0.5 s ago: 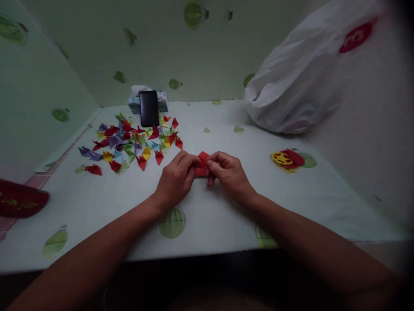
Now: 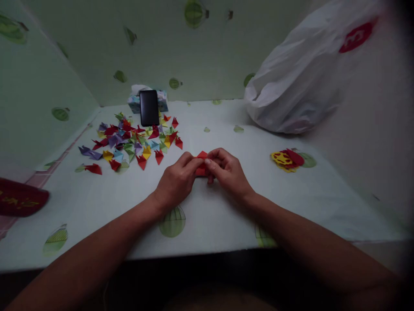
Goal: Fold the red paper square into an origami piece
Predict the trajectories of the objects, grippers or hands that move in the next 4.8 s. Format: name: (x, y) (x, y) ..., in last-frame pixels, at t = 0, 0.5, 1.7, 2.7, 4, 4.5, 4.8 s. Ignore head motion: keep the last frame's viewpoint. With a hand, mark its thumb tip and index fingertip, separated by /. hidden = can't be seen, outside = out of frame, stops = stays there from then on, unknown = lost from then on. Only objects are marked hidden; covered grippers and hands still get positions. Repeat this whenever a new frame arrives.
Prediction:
left hand: (197, 168)/(204, 164) (194, 164)/(197, 155) (204, 166)/(201, 171) (202, 167)/(201, 169) (201, 164)/(201, 166) (205, 168)/(206, 174) (204, 170)/(200, 175)
right hand: (205, 161)/(208, 162) (206, 170)/(210, 165) (199, 169)/(206, 174) (201, 163)/(206, 168) (201, 166)/(205, 169) (202, 165)/(203, 168) (199, 171)/(204, 171)

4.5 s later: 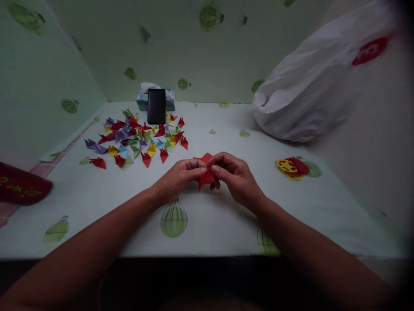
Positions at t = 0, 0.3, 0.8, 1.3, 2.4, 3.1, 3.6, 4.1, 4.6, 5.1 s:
left hand: (212, 170)/(212, 176) (211, 172)/(206, 176) (210, 174)/(205, 171) (212, 175)/(206, 175) stops

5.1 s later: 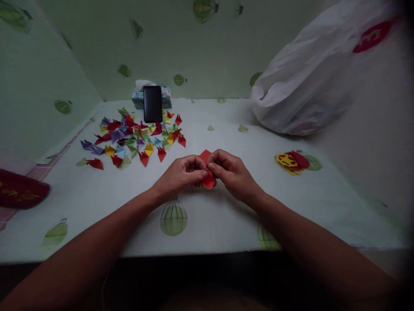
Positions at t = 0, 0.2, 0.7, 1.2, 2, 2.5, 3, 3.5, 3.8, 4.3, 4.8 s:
left hand: (211, 174)/(205, 173) (211, 175)/(204, 173) (207, 177)/(202, 175) (208, 176)/(203, 174) (209, 163)/(203, 168) (208, 164)/(203, 166) (208, 168)/(203, 169) (207, 169)/(205, 170) (208, 166)/(205, 172) (204, 161)/(200, 165) (207, 168)/(202, 168)

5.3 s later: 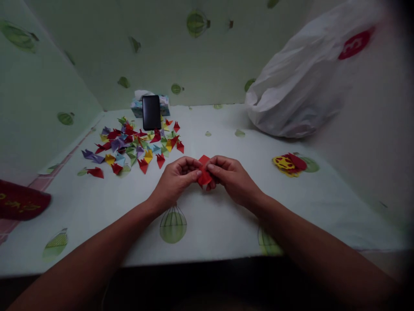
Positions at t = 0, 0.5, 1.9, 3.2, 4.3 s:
right hand: (205, 166)/(208, 173) (202, 170)/(206, 174) (198, 177)/(206, 181) (202, 169)/(209, 175) (200, 172)/(205, 180)

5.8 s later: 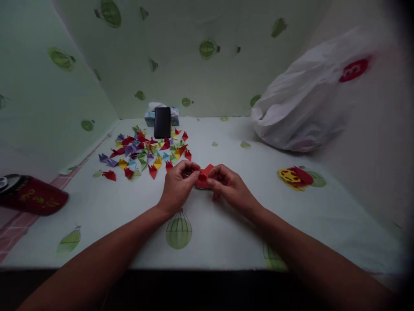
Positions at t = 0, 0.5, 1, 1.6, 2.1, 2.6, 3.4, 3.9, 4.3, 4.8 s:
left hand: (200, 171)/(199, 169) (206, 175)/(200, 175) (213, 180)/(207, 176) (209, 177)/(206, 175) (210, 182)/(206, 176) (209, 176)/(206, 176) (210, 178)/(206, 176) (210, 178)/(206, 177) stops

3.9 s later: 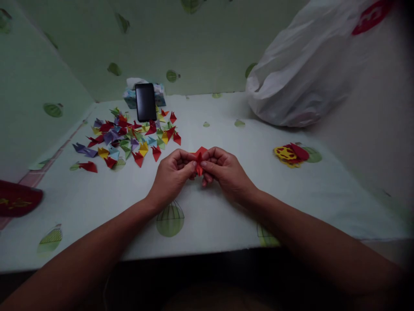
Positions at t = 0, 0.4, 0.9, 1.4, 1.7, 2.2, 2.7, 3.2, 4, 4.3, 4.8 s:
left hand: (200, 162)/(195, 162) (201, 162)/(194, 164) (200, 162)/(195, 165) (199, 161)/(194, 166) (201, 161)/(199, 163) (201, 162)/(198, 167) (201, 163)/(200, 166) (200, 164)/(200, 168) (200, 165)/(200, 170) stops

